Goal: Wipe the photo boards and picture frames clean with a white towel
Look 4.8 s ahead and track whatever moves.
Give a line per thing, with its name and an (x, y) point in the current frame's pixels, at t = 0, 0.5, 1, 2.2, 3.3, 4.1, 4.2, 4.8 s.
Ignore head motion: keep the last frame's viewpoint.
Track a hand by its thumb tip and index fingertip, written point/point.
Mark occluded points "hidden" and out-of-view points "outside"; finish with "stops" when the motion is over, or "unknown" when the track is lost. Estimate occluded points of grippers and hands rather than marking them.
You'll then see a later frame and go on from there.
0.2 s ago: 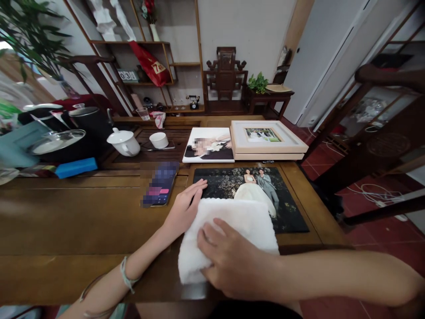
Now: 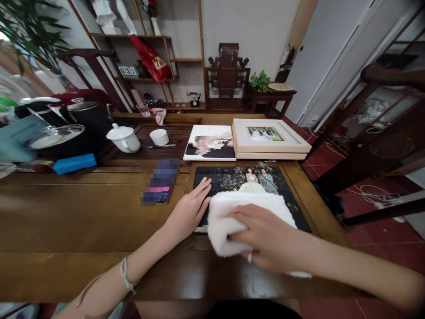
white towel: (251, 223) (228, 179) (246, 178) (245, 215) (254, 180) (253, 175) (254, 173) (252, 190)
right hand: (235, 259)/(229, 251) (208, 177)/(211, 179) (231, 181)/(229, 181) (247, 247)/(230, 245) (248, 199)/(238, 194) (247, 191)/(235, 186) (245, 190)/(235, 184) (250, 209)/(237, 205)

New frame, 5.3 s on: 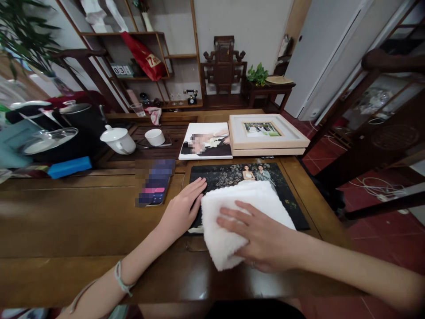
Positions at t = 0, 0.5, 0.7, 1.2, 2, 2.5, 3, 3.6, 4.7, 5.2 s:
white towel: (244, 221) (263, 171) (255, 198) (261, 176) (262, 181) (273, 236) (268, 177) (251, 193) (247, 214) (216, 175)
right hand: (243, 254)/(229, 249) (256, 188)/(246, 183) (252, 224)/(239, 222) (257, 190)/(247, 187) (260, 199)/(249, 197) (272, 260)/(277, 269) (260, 193)/(249, 188) (248, 215)/(232, 211) (243, 242)/(231, 238) (203, 177)/(196, 177)

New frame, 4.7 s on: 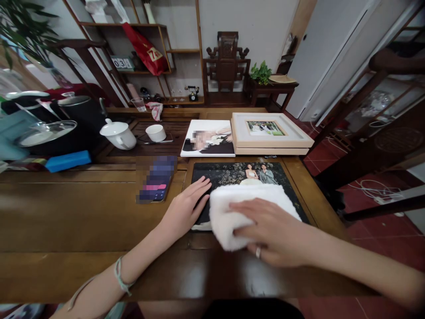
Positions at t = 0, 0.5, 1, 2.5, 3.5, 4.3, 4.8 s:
white towel: (251, 214) (219, 173) (252, 179) (252, 227) (279, 196) (289, 195) (269, 219)
right hand: (247, 241)/(235, 237) (206, 175)/(199, 174) (245, 198)/(233, 195) (234, 257)/(226, 246) (256, 187)/(252, 179) (268, 175)/(267, 170) (242, 206)/(235, 197)

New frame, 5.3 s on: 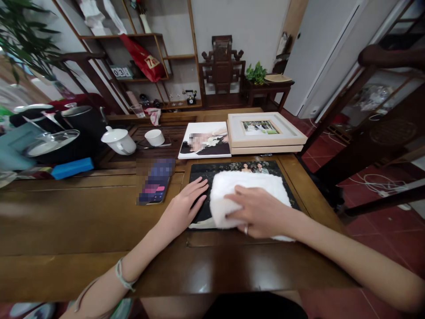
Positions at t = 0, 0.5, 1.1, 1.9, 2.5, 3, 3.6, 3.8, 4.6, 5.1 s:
white towel: (249, 201) (261, 175) (259, 177) (265, 186) (255, 196) (247, 210) (242, 179) (239, 216) (249, 197) (219, 174)
right hand: (240, 222)/(230, 217) (253, 188)/(241, 185) (256, 190)/(245, 189) (261, 205)/(249, 203) (256, 219)/(242, 217) (246, 237)/(236, 236) (233, 199)/(223, 195) (217, 245)/(214, 239) (240, 213)/(233, 213) (208, 176)/(201, 177)

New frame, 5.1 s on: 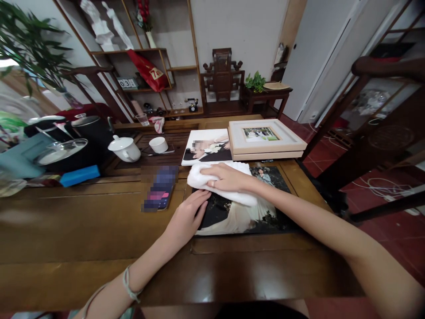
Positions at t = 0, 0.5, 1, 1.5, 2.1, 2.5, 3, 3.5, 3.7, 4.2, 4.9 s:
white towel: (222, 180) (246, 203) (245, 188) (248, 213) (246, 199) (255, 181) (246, 217) (266, 183) (257, 214) (280, 200) (267, 181)
right hand: (211, 182)/(205, 184) (223, 228)/(219, 220) (239, 206)/(228, 205) (245, 239)/(233, 243) (243, 225)/(227, 224) (252, 197)/(240, 196) (253, 244)/(238, 248) (266, 200)/(254, 198) (270, 239)/(247, 243) (278, 226)/(262, 224) (262, 200)/(251, 198)

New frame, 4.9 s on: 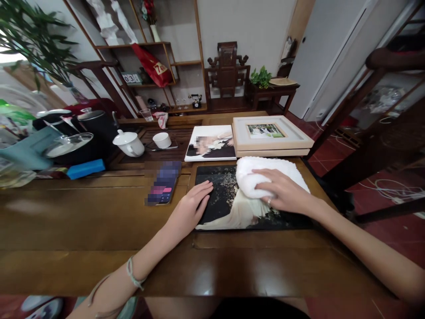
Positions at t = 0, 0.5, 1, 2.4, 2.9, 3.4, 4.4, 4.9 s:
white towel: (271, 178) (257, 185) (227, 215) hidden (296, 254) (291, 230) (283, 196) (285, 198)
large dark wedding photo board with white back and stand: (250, 197) (250, 197) (249, 197) hidden (258, 189) (240, 203) (241, 203) (243, 203)
left hand: (208, 196)/(217, 189) (208, 196)/(215, 189) (188, 180)/(190, 176) (212, 200)/(219, 193) (201, 186)/(201, 180) (196, 182)/(197, 182) (210, 199)/(201, 187) (210, 201)/(202, 196)
right hand: (265, 198)/(254, 195) (251, 201)/(240, 198) (220, 243)/(209, 242) unknown

